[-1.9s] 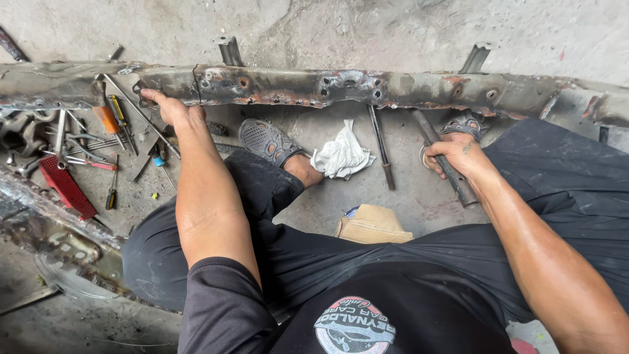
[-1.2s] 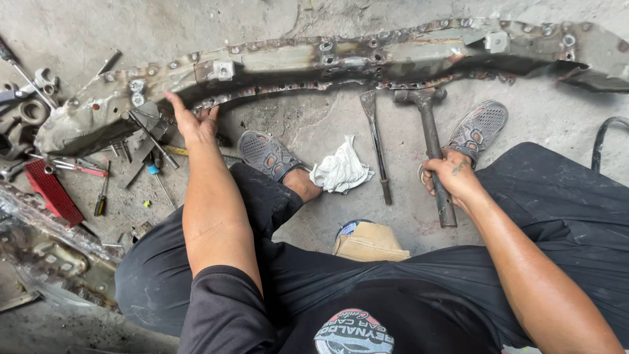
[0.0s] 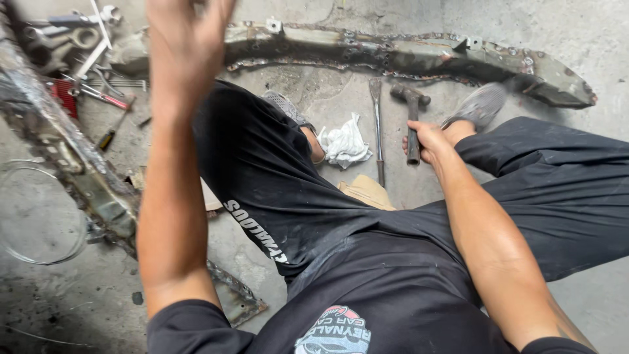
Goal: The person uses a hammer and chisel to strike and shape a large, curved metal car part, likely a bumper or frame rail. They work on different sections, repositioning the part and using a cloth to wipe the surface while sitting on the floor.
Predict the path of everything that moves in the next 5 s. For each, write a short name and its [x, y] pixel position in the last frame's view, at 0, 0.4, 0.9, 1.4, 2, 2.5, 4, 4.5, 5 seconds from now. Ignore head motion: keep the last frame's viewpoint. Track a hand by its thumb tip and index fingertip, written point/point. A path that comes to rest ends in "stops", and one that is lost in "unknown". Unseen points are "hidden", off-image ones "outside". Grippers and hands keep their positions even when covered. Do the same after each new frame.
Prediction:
ball-peen hammer: [413, 116] [413, 115] [430, 67] [418, 59] [375, 79] [403, 80] [405, 60] [400, 70] [420, 95]
left hand: outside [250, 89]/[247, 83] [275, 55]/[270, 49] [278, 61]/[267, 49] [267, 63]/[261, 57] [259, 66]/[254, 62] [277, 56]/[265, 53] [273, 58]/[263, 51] [261, 67]/[252, 60]
right hand: [406, 117]/[403, 126] [400, 118]/[399, 122] [423, 101]/[425, 96] [414, 88]/[422, 87] [389, 118]/[398, 121] [408, 112]/[412, 117] [408, 96]/[414, 101] [417, 106]/[420, 106] [449, 79]/[452, 72]

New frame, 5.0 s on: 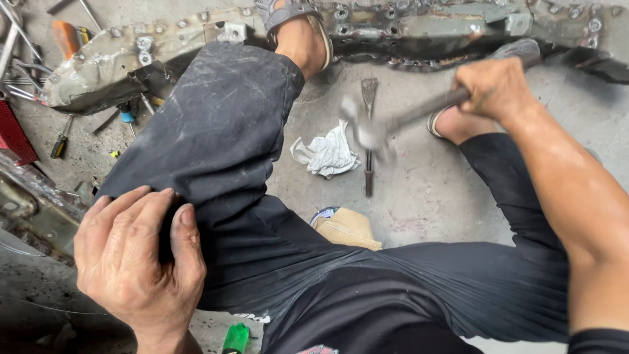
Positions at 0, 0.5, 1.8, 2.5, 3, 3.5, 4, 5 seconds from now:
ball-peen hammer: [418, 111] [430, 89] [435, 57] [441, 37] [466, 43] [412, 63] [417, 79] [431, 125]
left hand: [184, 204]/[170, 198] [176, 206]/[169, 197] [180, 204]/[168, 198] [189, 199]/[168, 197] [183, 205]/[163, 202] [187, 206]/[168, 197] [181, 217]/[169, 207] outside
right hand: [456, 95]/[460, 88] [471, 74]/[477, 57] [427, 97]/[441, 101] [425, 66]/[434, 82] [449, 65]/[456, 87] [416, 93]/[432, 107] [411, 111]/[421, 123] [437, 158]/[447, 140]

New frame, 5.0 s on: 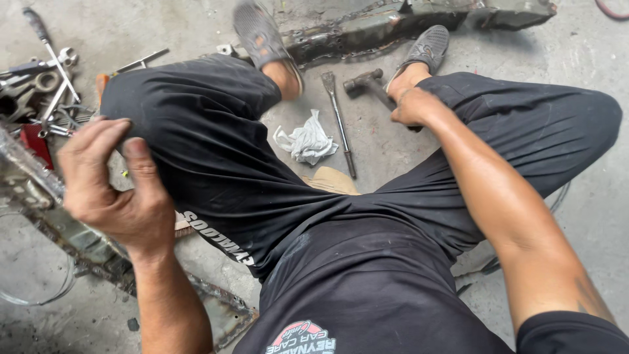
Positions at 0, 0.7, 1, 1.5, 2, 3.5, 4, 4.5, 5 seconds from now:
ball-peen hammer: [381, 94] [377, 80] [373, 69] [387, 76] [393, 86] hidden [383, 68] [378, 64] [374, 65]
left hand: [134, 134]/[128, 126] [90, 85]/[88, 70] outside outside/[2, 92] outside outside outside outside/[44, 8] outside/[57, 4]
right hand: [394, 118]/[399, 106] [399, 92]/[407, 82] [394, 66]/[400, 47] [407, 76]/[411, 62] [426, 86]/[431, 74] unknown

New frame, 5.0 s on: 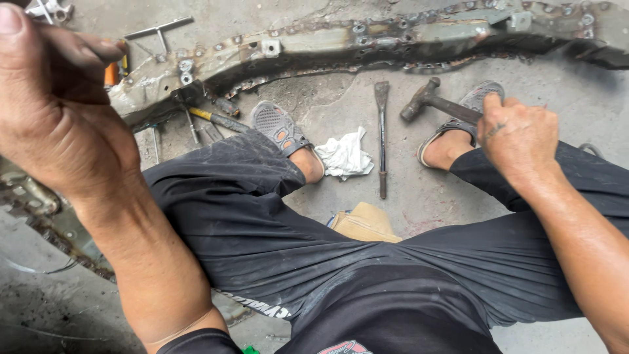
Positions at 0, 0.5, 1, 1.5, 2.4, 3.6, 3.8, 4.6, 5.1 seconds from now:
long curved metal car part: [381, 43] [381, 43] [380, 50] [381, 49] [343, 48] [335, 50] [333, 52] [335, 20] [341, 13]
left hand: [49, 41]/[78, 48] [16, 29]/[10, 21] [114, 104]/[74, 98] [74, 106]/[73, 108] [68, 85]/[46, 89] [203, 86]/[181, 61] [204, 86]/[184, 66] [197, 32]/[178, 41] [191, 31]/[172, 28]
right hand: [487, 117]/[499, 116] [505, 121]/[514, 124] [513, 122]/[523, 121] [503, 120]/[516, 124] [501, 115]/[514, 118] [500, 104]/[514, 103] [511, 113]/[521, 108] [524, 120]/[532, 116] [515, 100]/[526, 91]

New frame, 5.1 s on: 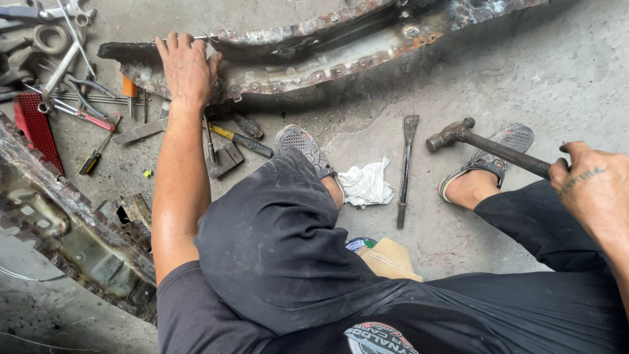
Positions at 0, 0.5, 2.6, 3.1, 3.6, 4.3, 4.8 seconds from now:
long curved metal car part: [369, 34] [371, 28] [394, 47] [394, 42] [395, 37] [431, 30] [421, 32]
left hand: [224, 50]/[204, 45] [197, 66]/[177, 49] [165, 6]/[181, 12] unknown
right hand: [557, 157]/[568, 149] [541, 157]/[554, 153] [523, 155]/[543, 137] [520, 160]/[540, 139] [526, 158]/[544, 138] [529, 166]/[542, 156] [531, 157]/[538, 153]

